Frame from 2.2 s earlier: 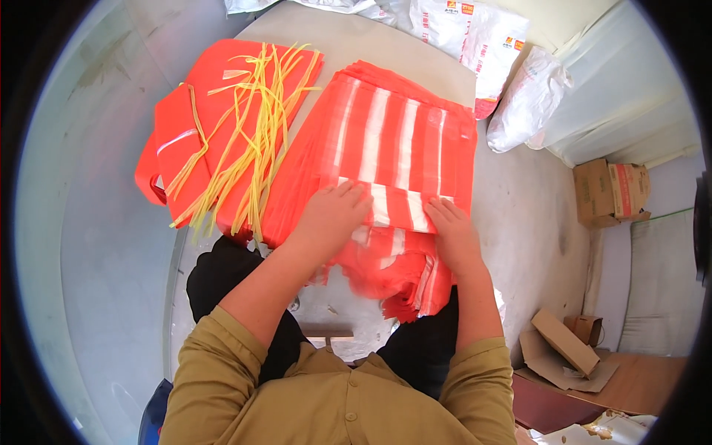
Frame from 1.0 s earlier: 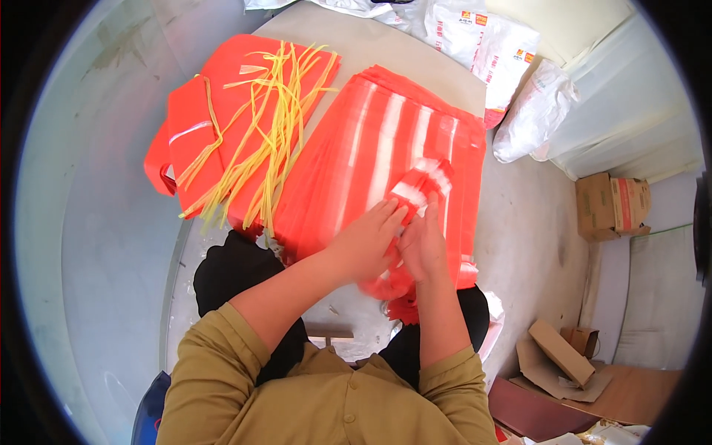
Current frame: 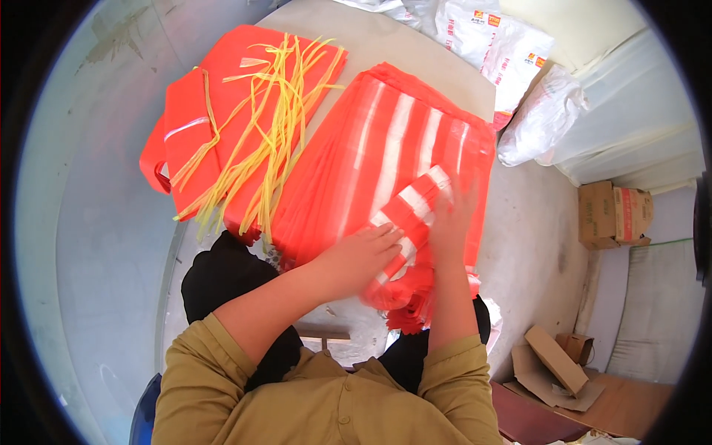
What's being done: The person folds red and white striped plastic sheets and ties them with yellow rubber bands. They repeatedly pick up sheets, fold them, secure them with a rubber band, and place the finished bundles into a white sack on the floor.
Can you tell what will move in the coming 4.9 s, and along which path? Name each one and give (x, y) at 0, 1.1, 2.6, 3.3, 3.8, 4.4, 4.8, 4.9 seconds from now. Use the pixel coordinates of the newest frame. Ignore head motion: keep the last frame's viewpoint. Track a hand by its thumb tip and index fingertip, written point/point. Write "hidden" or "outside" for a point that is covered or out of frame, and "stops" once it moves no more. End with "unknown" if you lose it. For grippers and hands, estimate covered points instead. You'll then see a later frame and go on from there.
red and white striped folded bag bundle: (404, 219) (394, 232) (403, 236) (399, 236) (405, 237) (414, 251) (401, 247) (400, 248)
yellow tie strip: hidden hidden hidden hidden hidden (292, 176) (354, 172) (369, 179)
left hand: (370, 264)/(398, 247) (354, 304)/(386, 263) (370, 268)/(376, 251) (366, 273)/(367, 268) (298, 194)/(283, 167) (294, 168)/(296, 165) (391, 199)/(409, 215) (401, 208)/(414, 215)
right hand: (437, 190)/(442, 170) (402, 195)/(419, 172) (406, 220)/(446, 192) (404, 223)/(446, 188) (413, 222)/(457, 192) (434, 223)/(444, 200) (422, 222)/(441, 194) (419, 224)/(443, 196)

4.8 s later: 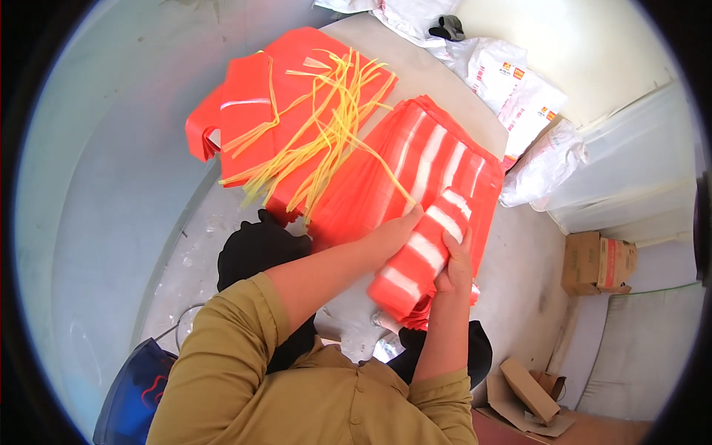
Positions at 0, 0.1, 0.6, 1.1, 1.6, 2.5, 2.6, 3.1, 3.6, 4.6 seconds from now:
yellow tie strip: (395, 181) (406, 189) (423, 237) (436, 248) (446, 248) (438, 237) (440, 234) (433, 230) (439, 238) (431, 234)
left hand: (424, 209)/(432, 226) (430, 217)/(435, 227) (434, 241)/(430, 219) (409, 229)/(414, 201) (398, 219)/(397, 215) (421, 238)/(420, 235) (426, 237)/(423, 232) (430, 233)/(431, 227) (431, 242)/(441, 233) (428, 230)/(424, 227)
right hand: (443, 232)/(458, 214) (440, 234)/(459, 216) (451, 260)/(459, 246) (468, 270)/(472, 273) (468, 250)/(455, 253) (449, 234)/(443, 221) (450, 233)/(443, 220) (428, 237)/(426, 223) (425, 236)/(422, 228) (435, 236)/(434, 227)

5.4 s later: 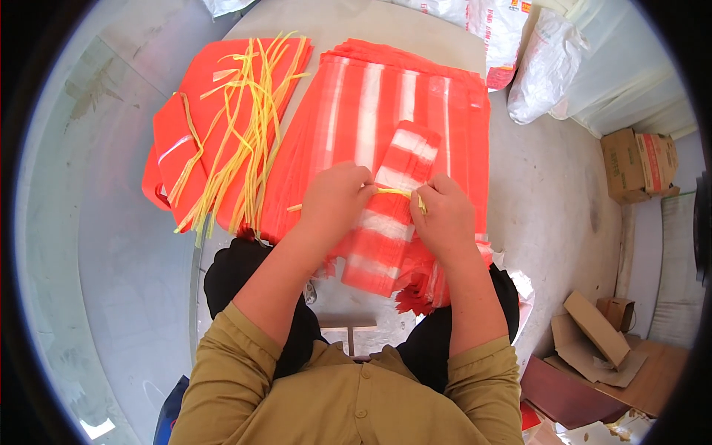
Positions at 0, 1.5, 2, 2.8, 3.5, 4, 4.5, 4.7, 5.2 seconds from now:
left hand: (370, 187)/(365, 184) (381, 196)/(391, 183) (384, 192)/(379, 193) (382, 198)/(379, 196) (379, 190)/(375, 193) (369, 179)/(364, 178) (372, 200)/(370, 188) (377, 184)/(385, 186) (394, 202)/(399, 191)
right hand: (417, 196)/(420, 194) (388, 197)/(389, 195) (390, 204)/(392, 197) (394, 196)/(391, 185) (394, 203)/(391, 195) (404, 211)/(402, 204) (416, 205)/(422, 180) (434, 199)/(436, 160) (430, 185)/(443, 168)

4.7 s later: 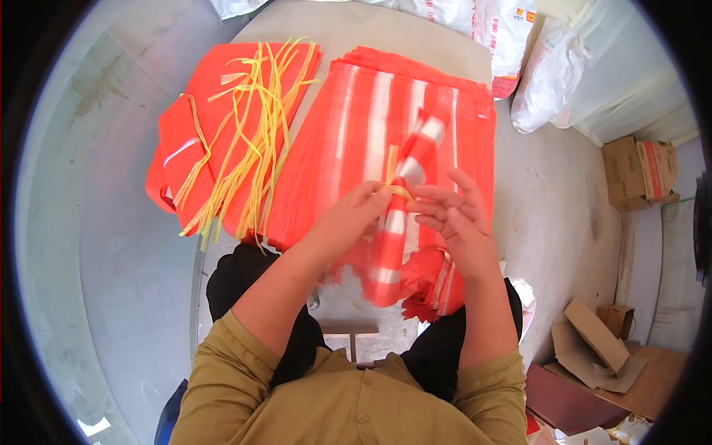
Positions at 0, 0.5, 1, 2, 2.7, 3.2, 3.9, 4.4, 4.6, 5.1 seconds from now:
red and white striped folded bag bundle: (400, 207) (410, 218) (408, 218) (422, 220) (440, 215) (598, 293) (486, 334) (487, 333) (493, 331) (491, 329)
yellow tie strip: (398, 190) (411, 205) (405, 206) (425, 204) (439, 195) (603, 280) (488, 333) (487, 333) (489, 333) hidden
left hand: (386, 193)/(393, 195) (403, 211)/(407, 200) (406, 220)/(401, 206) (412, 250)/(408, 226) (424, 274)/(422, 246) (369, 194)/(367, 171) unknown
right hand: (442, 209)/(444, 170) (437, 195)/(449, 177) (428, 204)/(453, 168) (450, 191)/(466, 167) (445, 223)/(455, 186) (590, 307)/(612, 280) (482, 346)/(497, 335) (483, 343)/(498, 337) (473, 332)/(491, 326) (470, 329)/(492, 324)

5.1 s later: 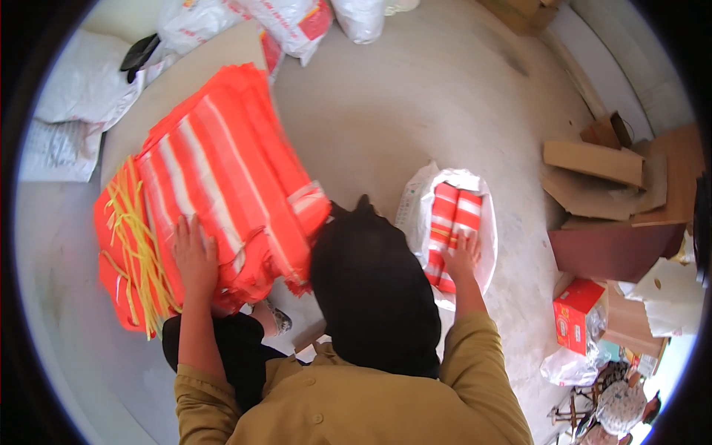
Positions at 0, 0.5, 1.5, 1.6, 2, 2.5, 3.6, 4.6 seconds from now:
red and white striped folded bag bundle: (463, 236) (448, 248) hidden hidden hidden hidden hidden hidden
left hand: (209, 238)/(193, 217) (195, 239)/(184, 218) (206, 249)/(203, 222) (196, 239)/(193, 215) (149, 248)/(157, 235) (161, 262)/(170, 249) (177, 241)/(194, 225) (228, 265)/(219, 232)
right hand: (441, 251)/(462, 231) (422, 180)/(434, 148) (247, 246)/(239, 231) (239, 240)/(235, 226) (222, 226)/(225, 220) (219, 218)/(217, 212) (264, 257)/(250, 259) (235, 241)/(230, 236)

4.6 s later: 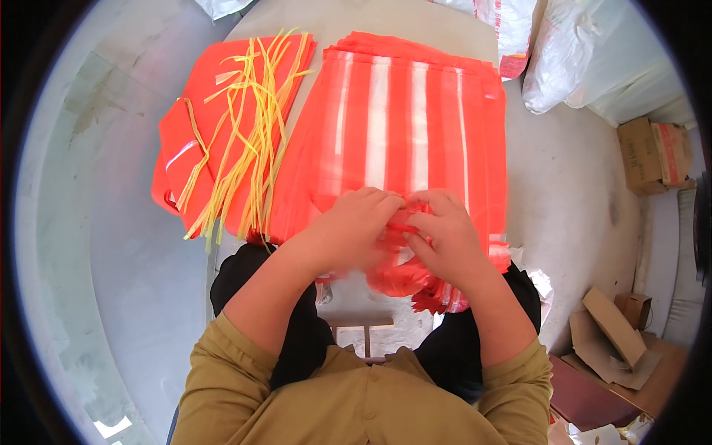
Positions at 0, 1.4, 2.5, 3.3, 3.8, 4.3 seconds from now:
left hand: (385, 246)/(398, 209) (380, 195)/(385, 189) (379, 188)/(385, 185) (391, 229)/(396, 223) (392, 245)/(403, 237) (391, 249)/(398, 240)
right hand: (413, 231)/(411, 223) (494, 203)/(496, 180) (497, 196)/(490, 179) (472, 226)/(452, 225) (454, 196)/(433, 203) (449, 189)/(428, 188)

